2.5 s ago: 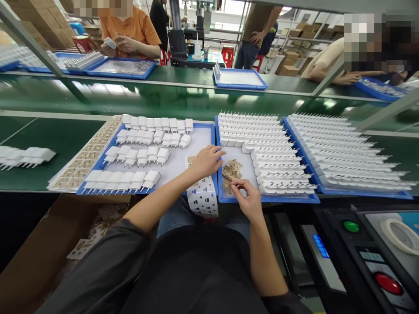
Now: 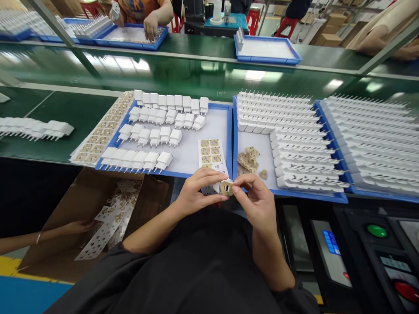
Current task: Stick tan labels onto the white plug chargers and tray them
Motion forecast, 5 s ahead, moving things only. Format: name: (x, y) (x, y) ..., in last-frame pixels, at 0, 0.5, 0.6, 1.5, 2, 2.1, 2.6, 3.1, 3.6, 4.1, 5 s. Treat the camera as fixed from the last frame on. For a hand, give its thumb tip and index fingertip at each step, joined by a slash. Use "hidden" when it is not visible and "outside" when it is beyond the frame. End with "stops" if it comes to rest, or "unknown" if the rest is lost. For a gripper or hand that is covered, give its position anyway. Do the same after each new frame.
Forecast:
white sheet of tan labels: (213, 164) (213, 164) (213, 164) (213, 164) (213, 164) (213, 164) (213, 164) (214, 176) (213, 174) (222, 172) (216, 164)
white plug charger: (223, 187) (221, 187) (224, 189) (223, 186) (208, 164) (197, 151) (188, 135) stops
white plug charger: (242, 126) (242, 126) (242, 126) (242, 126) (242, 126) (242, 126) (242, 126) (242, 126) (242, 126) (242, 126) (252, 138)
tan label: (226, 188) (223, 188) (225, 190) (223, 189) (254, 166) (253, 164) (245, 165) hidden hidden hidden hidden
tan label: hidden hidden hidden hidden hidden hidden hidden hidden (216, 174) (237, 175) (239, 180)
left hand: (228, 200)/(230, 177) (229, 200)/(227, 180) (230, 200)/(226, 181) (228, 198)/(223, 182) (211, 169)/(208, 156) (205, 153)/(198, 146) (193, 133)/(185, 133) (212, 162)/(215, 158) (211, 172)/(219, 169) (209, 156)/(217, 154) (251, 143)/(246, 132)
right hand: (234, 186)/(234, 187) (234, 182)/(237, 177) (236, 181)/(237, 175) (231, 183)/(228, 178) (257, 167)/(256, 162) (257, 166)/(257, 160) (247, 173)/(244, 167) (221, 186)/(215, 181) (217, 177)/(214, 176) (244, 176)/(241, 176) (246, 181)/(244, 180)

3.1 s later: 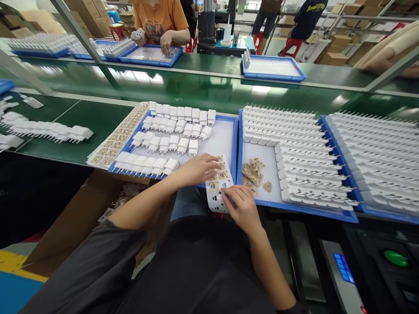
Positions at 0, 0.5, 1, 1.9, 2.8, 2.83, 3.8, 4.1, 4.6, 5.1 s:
white sheet of tan labels: (219, 184) (218, 183) (225, 182) (221, 173) stops
white plug charger: (247, 137) (247, 137) (247, 137) (257, 150) (229, 191) (228, 192) (228, 195) (228, 195) (226, 192) (227, 191)
tan label: hidden (220, 183) (241, 185) (243, 190) (232, 203) (234, 201) (231, 197) (229, 197) stops
left hand: (216, 171)/(220, 167) (215, 181)/(223, 178) (214, 165)/(222, 163) (255, 155)/(251, 144) (228, 202)/(233, 183) (228, 203)/(233, 183) (230, 207)/(234, 188) (230, 207)/(235, 188) (229, 205)/(228, 187) (230, 202)/(231, 194)
right hand: (224, 195)/(219, 190) (221, 186)/(218, 185) (247, 186)/(245, 187) (250, 192)/(247, 191) (240, 196)/(238, 197) (241, 195)/(240, 195) (239, 191)/(237, 192) (235, 191)/(236, 192) (241, 188)/(241, 184) (234, 191)/(234, 190)

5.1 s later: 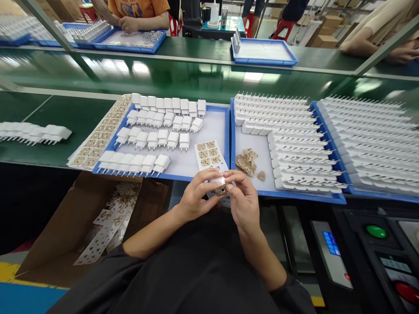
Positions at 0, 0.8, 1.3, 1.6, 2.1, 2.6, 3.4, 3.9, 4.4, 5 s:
white sheet of tan labels: (211, 164) (211, 164) (211, 164) (211, 164) (212, 174) (217, 183) (217, 181) (213, 182) (212, 181) (211, 176)
white plug charger: (219, 185) (207, 169) (175, 158) (172, 167) (167, 165) (171, 165) stops
tan label: (221, 190) (252, 164) (247, 165) (246, 166) hidden hidden hidden hidden hidden hidden
tan label: hidden hidden hidden hidden hidden hidden (221, 177) (218, 177) (216, 176) (230, 175)
left hand: (224, 195)/(224, 187) (211, 174)/(208, 161) (190, 151)/(181, 151) (183, 163)/(174, 160) (183, 161)/(174, 158) (214, 178)/(221, 169) (212, 190)/(218, 176) (209, 184)/(213, 173) (208, 184)/(212, 172) (209, 168)/(211, 157)
right hand: (228, 183)/(227, 183) (256, 166)/(255, 159) (253, 168)/(251, 164) (251, 168)/(248, 165) (223, 183)/(218, 178) (223, 186)/(222, 172) (226, 183)/(222, 177) (221, 181)/(220, 181) (221, 179)/(219, 177) (236, 176)/(234, 176)

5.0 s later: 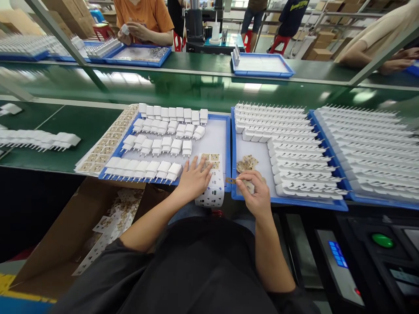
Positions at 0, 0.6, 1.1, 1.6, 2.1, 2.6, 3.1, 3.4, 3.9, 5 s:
white sheet of tan labels: (213, 181) (211, 172) stops
white plug charger: (247, 135) (246, 135) (231, 175) (217, 187) (218, 193) (218, 193) (217, 192) (217, 192) (217, 192) (209, 180)
tan label: (231, 181) (241, 178) (243, 184) (217, 207) (224, 196) (220, 195) (219, 194) (218, 194) (217, 196) (254, 167)
left hand: (210, 174)/(212, 163) (249, 137)/(251, 126) (230, 181)/(227, 158) (211, 195)/(217, 178) (222, 204)/(222, 184) (222, 203)/(222, 185) (222, 202)/(222, 185) (222, 202)/(222, 185) (223, 200)/(220, 189) (212, 187)/(209, 172)
right hand: (236, 182)/(235, 182) (244, 183)/(241, 183) (244, 194)/(243, 194) (222, 201)/(222, 202) (231, 191)/(231, 190) (228, 190)/(227, 190) (225, 191)/(226, 190) (223, 191)/(224, 191) (223, 190)/(222, 185) (260, 171)/(261, 165)

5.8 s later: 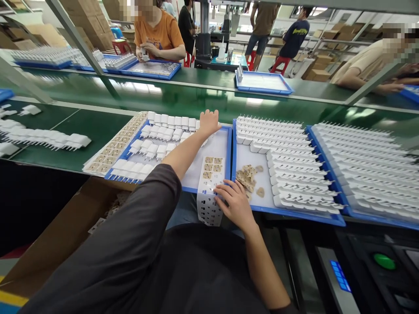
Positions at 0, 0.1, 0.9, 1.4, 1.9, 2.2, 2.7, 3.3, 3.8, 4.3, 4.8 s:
white sheet of tan labels: (209, 189) (210, 188) (210, 184) (208, 183) (208, 187) (207, 188) (207, 186) (210, 191) (209, 174) stops
white plug charger: (255, 147) (255, 147) (255, 147) (255, 147) (255, 147) (255, 147) (255, 147) (255, 147) (253, 145) (225, 179) (221, 193)
tan label: hidden hidden hidden hidden hidden (210, 189) (208, 199) (212, 198) (227, 200) (229, 198) (226, 205)
left hand: (219, 125)/(216, 116) (218, 123)/(215, 116) (213, 131)/(218, 122) (218, 142)/(227, 127) (205, 184)/(211, 181) (207, 188)/(213, 185) (203, 187)/(212, 179) (212, 162)/(218, 157) (257, 150)/(260, 142) (226, 180)/(219, 171) (218, 201)/(222, 185)
right hand: (217, 196)/(212, 191) (216, 196)/(212, 192) (215, 196)/(212, 192) (215, 197)/(214, 194) (214, 195)/(214, 191) (213, 193)/(212, 189) (215, 198)/(212, 199) (216, 200)/(213, 202) (231, 199)/(229, 201) (235, 197)/(235, 197) (233, 200)/(232, 202)

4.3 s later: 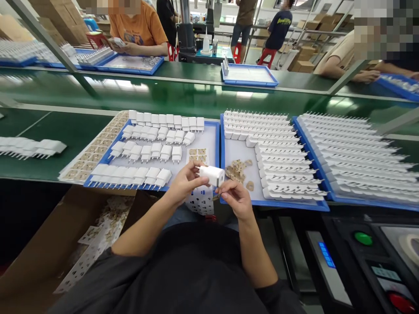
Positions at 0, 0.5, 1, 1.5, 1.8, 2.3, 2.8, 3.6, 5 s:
white plug charger: (212, 176) (210, 191) (205, 194) (207, 197) (207, 197) (206, 197) (206, 196) (204, 193) (205, 123)
tan label: (217, 195) (213, 203) (211, 212) (209, 198) (208, 198) (205, 198) (205, 198) (207, 210) hidden
left hand: (211, 177)/(205, 169) (206, 200)/(209, 182) (208, 206)/(208, 182) (210, 208)/(210, 188) (209, 208)/(210, 188) (209, 207)/(210, 188) (210, 205)/(206, 192) (206, 203)/(201, 186) (213, 120)/(209, 115)
right hand: (222, 193)/(223, 194) (220, 197)/(220, 199) (215, 203)/(215, 203) (214, 193)/(215, 193) (215, 193)/(214, 194) (210, 193)/(212, 195) (213, 191)/(213, 186) (214, 202)/(214, 204) (207, 193)/(203, 191)

